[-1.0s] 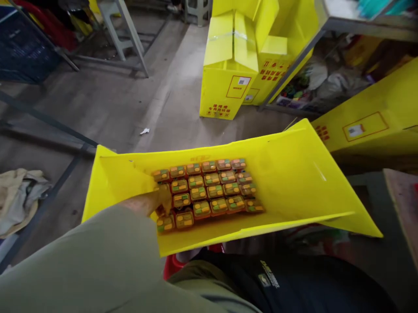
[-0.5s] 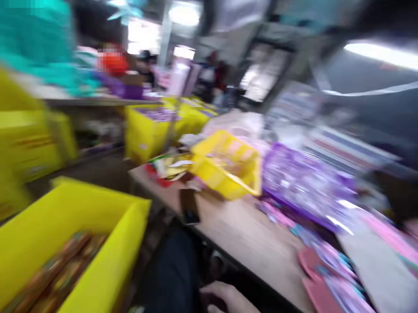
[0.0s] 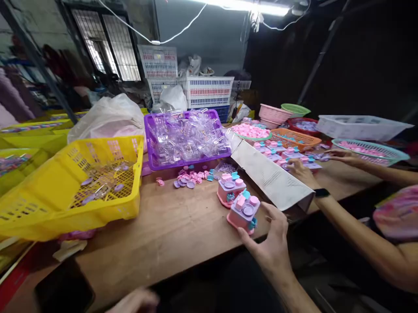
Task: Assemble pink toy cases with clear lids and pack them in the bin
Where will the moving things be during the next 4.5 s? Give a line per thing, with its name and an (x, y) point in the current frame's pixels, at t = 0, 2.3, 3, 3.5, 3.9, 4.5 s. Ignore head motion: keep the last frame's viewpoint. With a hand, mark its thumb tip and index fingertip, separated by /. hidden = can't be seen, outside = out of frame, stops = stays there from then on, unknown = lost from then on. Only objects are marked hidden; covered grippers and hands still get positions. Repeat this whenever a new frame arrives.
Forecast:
pink and purple toy case: (244, 214) (179, 235) (171, 237) (164, 239) (164, 237) (160, 239)
clear plastic lid: hidden hidden (167, 170) (178, 227) (170, 232) (150, 233)
right hand: (239, 227)/(256, 205) (145, 124)/(146, 126) (167, 160)/(182, 174) (179, 221)/(181, 205) (170, 251)/(165, 214) (146, 234)/(140, 216)

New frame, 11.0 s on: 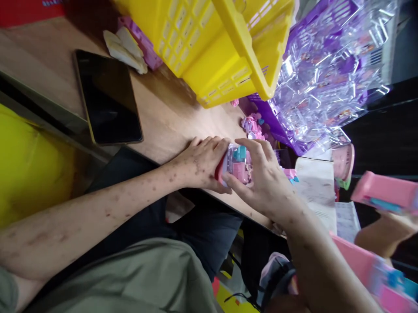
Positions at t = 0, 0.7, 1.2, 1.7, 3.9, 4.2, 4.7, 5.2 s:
pink and purple toy case: (232, 165) (213, 151) (205, 135) stops
clear plastic lid: (240, 163) (223, 145) (216, 125) stops
pink and purple toy case: (289, 176) (289, 176) (279, 169) (270, 162) (230, 174) (232, 175) (236, 173) (238, 173)
clear plastic lid: hidden hidden hidden hidden outside (328, 146) (281, 180) (269, 173)
left hand: (225, 187)/(230, 148) (224, 173)/(223, 119) (216, 174)/(222, 161) (223, 196)/(230, 171) (213, 170)/(238, 148) (226, 190)/(243, 149) (234, 195)/(250, 151) (239, 196)/(254, 147)
right hand: (227, 172)/(234, 141) (262, 149)/(252, 129) unknown

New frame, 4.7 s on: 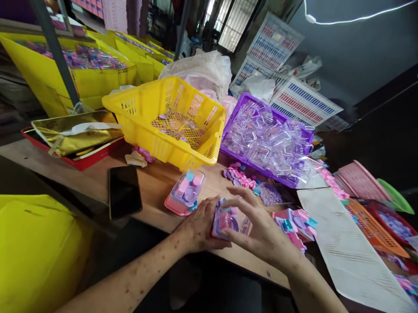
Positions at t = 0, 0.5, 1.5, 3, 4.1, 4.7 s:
clear plastic lid: (236, 218) (232, 214) (222, 210) stops
right hand: (222, 228)/(222, 206) (225, 225)/(222, 194) (219, 218)/(216, 182) (221, 209)/(222, 196) (220, 219)/(213, 198) (216, 220)/(211, 201)

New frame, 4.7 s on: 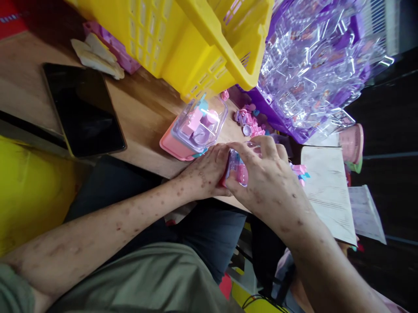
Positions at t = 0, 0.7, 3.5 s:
pink and purple toy case: (235, 169) (241, 169) (194, 131)
clear plastic lid: (243, 165) (248, 166) (202, 121)
left hand: (232, 190)/(239, 152) (237, 194)/(238, 149) (225, 204)/(229, 193)
right hand: (231, 172)/(227, 148) (240, 173)/(240, 134) (307, 204)/(307, 188)

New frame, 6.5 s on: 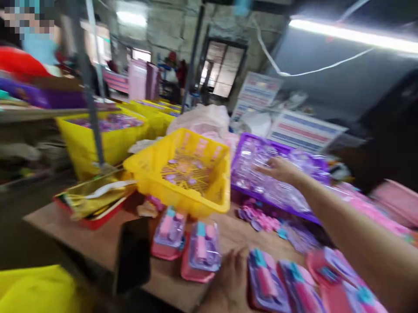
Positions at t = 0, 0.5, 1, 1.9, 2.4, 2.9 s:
pink and purple toy case: (265, 283) (270, 287) (270, 286) (272, 289) (271, 286) (270, 286)
clear plastic lid: hidden (271, 171) (274, 236) (270, 280) (263, 277) (263, 280)
right hand: (257, 164)/(271, 171) (266, 157)/(273, 169) (293, 257)/(268, 223) (263, 269)/(252, 248) (257, 271)/(248, 249) (256, 278)/(251, 252)

